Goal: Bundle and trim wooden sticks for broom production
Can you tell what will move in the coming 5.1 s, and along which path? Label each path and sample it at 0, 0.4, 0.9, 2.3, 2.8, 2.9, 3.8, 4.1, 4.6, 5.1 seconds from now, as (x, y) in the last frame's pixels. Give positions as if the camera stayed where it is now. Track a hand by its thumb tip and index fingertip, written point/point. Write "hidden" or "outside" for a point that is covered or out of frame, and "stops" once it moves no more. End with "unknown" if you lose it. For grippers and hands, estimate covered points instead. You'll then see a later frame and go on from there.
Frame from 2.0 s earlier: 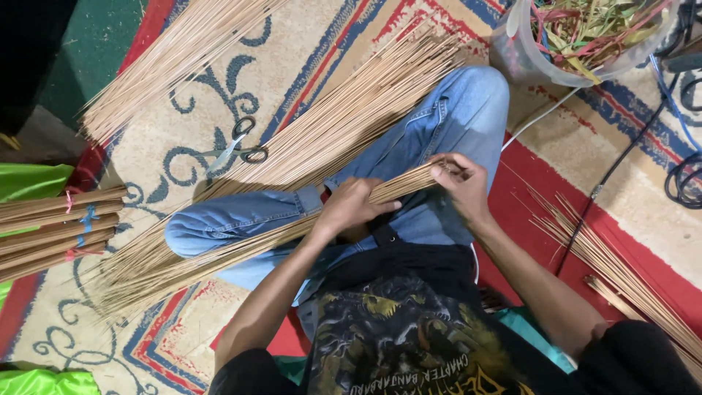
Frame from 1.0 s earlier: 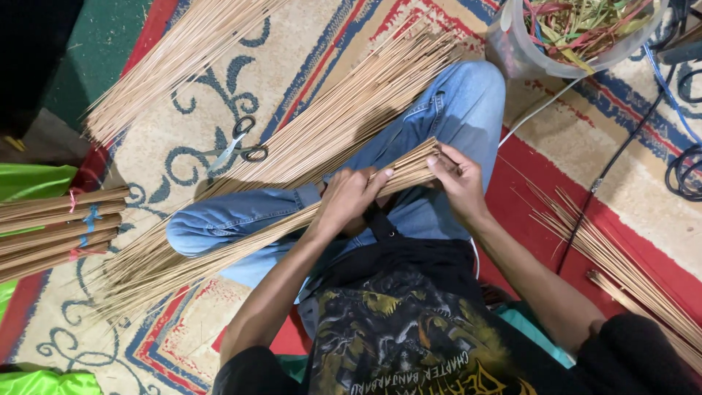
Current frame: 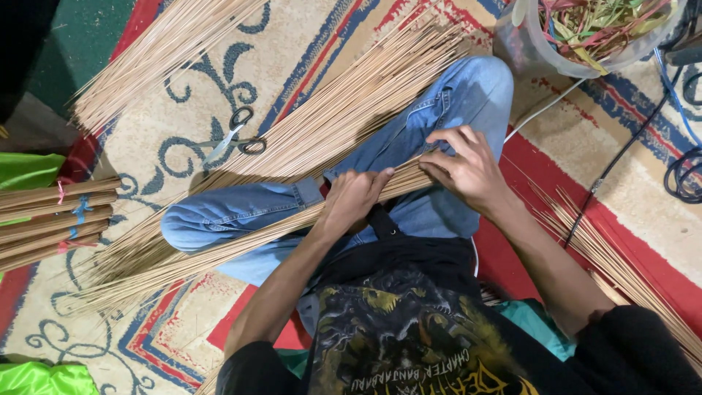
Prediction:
bundle of thin wooden sticks: (278, 228) (281, 228) (283, 234) (263, 239) (258, 240) (258, 240) (278, 234) (276, 235) (268, 238) (270, 235)
left hand: (391, 171)/(380, 195) (394, 190)/(373, 195) (373, 206)/(370, 195) (392, 192)/(386, 187) (386, 196)/(385, 186) (390, 195)/(382, 185) (382, 194)/(380, 188) (384, 197)/(385, 189) (363, 200)/(358, 196) (346, 205)/(342, 201)
right hand: (425, 164)/(423, 159) (445, 156)/(447, 151) (519, 130)/(476, 75) (396, 179)/(401, 180) (394, 179)/(402, 181) (403, 173)/(407, 173) (502, 126)/(460, 82) (414, 170)/(428, 98) (404, 176)/(415, 179) (402, 179)/(407, 169)

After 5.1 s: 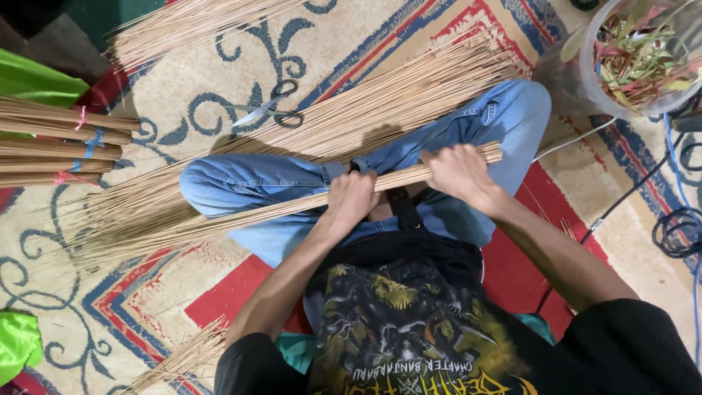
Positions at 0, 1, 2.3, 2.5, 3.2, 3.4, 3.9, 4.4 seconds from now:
bundle of thin wooden sticks: (291, 206) (201, 156) (179, 95) (179, 57) (185, 113) (184, 67) (186, 44) (171, 25)
left hand: (374, 191)/(369, 187) (302, 75)/(332, 77) (333, 39)/(341, 56) (333, 35)/(340, 54) (332, 31)/(337, 55) (320, 28)/(331, 55) (321, 42)/(328, 62) (344, 9)/(343, 42)
right hand: (431, 177)/(437, 169) (386, 95)/(379, 82) (405, 73)/(397, 58) (405, 73)/(398, 61) (403, 59)/(399, 59) (404, 58)/(400, 58) (353, 99)/(348, 52) (341, 81)/(340, 82)

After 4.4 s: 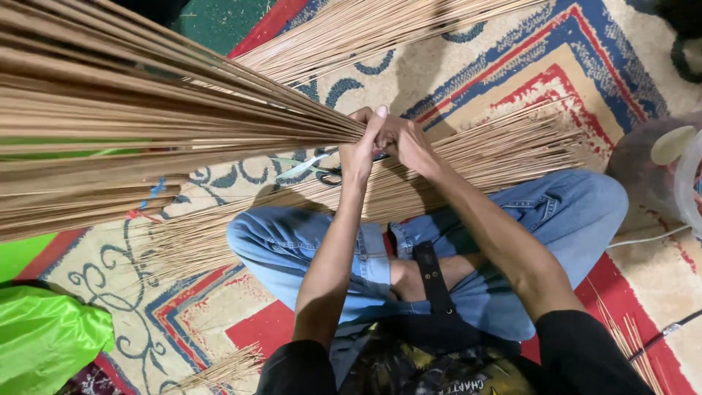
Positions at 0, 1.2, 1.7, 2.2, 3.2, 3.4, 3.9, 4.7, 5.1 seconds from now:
bundle of thin wooden sticks: (219, 110) (215, 147) (221, 131) (218, 143) (208, 94) (205, 127) (209, 139) (217, 198) (212, 152)
left hand: (386, 108)/(383, 136) (359, 103)/(364, 135) (361, 109)/(368, 131) (358, 115)/(367, 136) (379, 110)/(372, 135) (378, 107)/(376, 130) (370, 112)/(371, 126) (376, 113)/(383, 140) (380, 121)/(383, 141)
right hand: (383, 141)/(383, 141) (441, 136)/(443, 134) (438, 136)/(441, 134) (403, 156)/(404, 125) (379, 157)/(377, 138) (379, 147)/(372, 120) (380, 140)/(381, 120) (442, 128)/(440, 121) (423, 133)/(433, 108)

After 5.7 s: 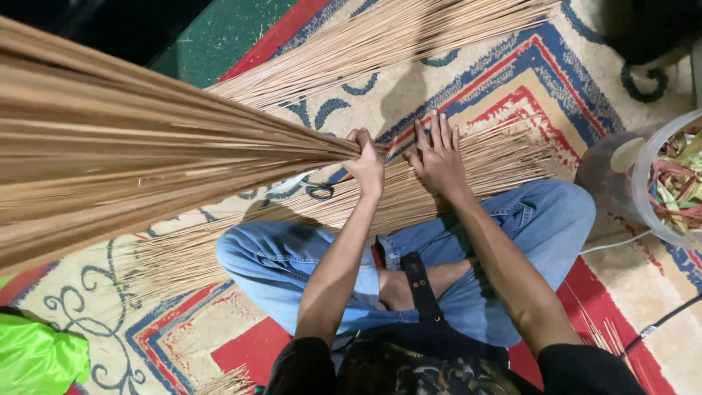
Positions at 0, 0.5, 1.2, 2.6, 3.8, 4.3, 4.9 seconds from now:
bundle of thin wooden sticks: (208, 143) (219, 211) outside (231, 78) (219, 148) (221, 149) (238, 113)
left hand: (362, 132)/(370, 149) (369, 141)/(375, 160) (379, 115)/(377, 136) (381, 114)/(382, 120) (371, 127)/(371, 136) (370, 140)/(370, 164) (379, 134)/(371, 134)
right hand: (404, 153)/(416, 124) (402, 158)/(417, 125) (404, 159)/(416, 131) (417, 170)/(427, 173) stops

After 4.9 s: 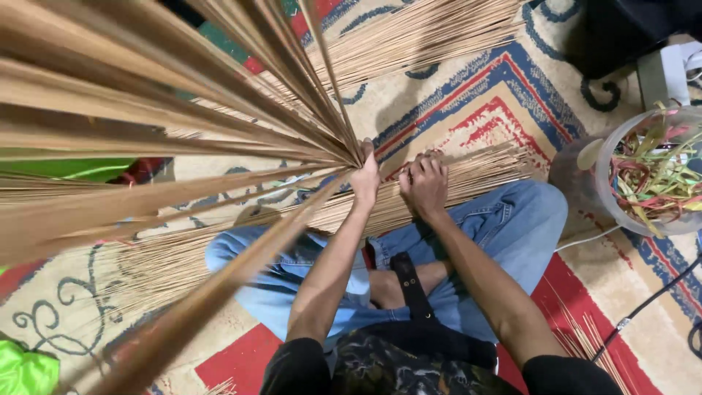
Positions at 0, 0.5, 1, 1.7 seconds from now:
bundle of thin wooden sticks: (236, 115) (280, 91) (228, 173) (184, 265)
left hand: (370, 136)/(362, 137) (376, 139)/(361, 129) (366, 142)/(366, 157) (320, 213)/(335, 237)
right hand: (408, 173)/(413, 173) (408, 172)/(412, 173) (406, 173)/(412, 175) (393, 212)/(397, 202)

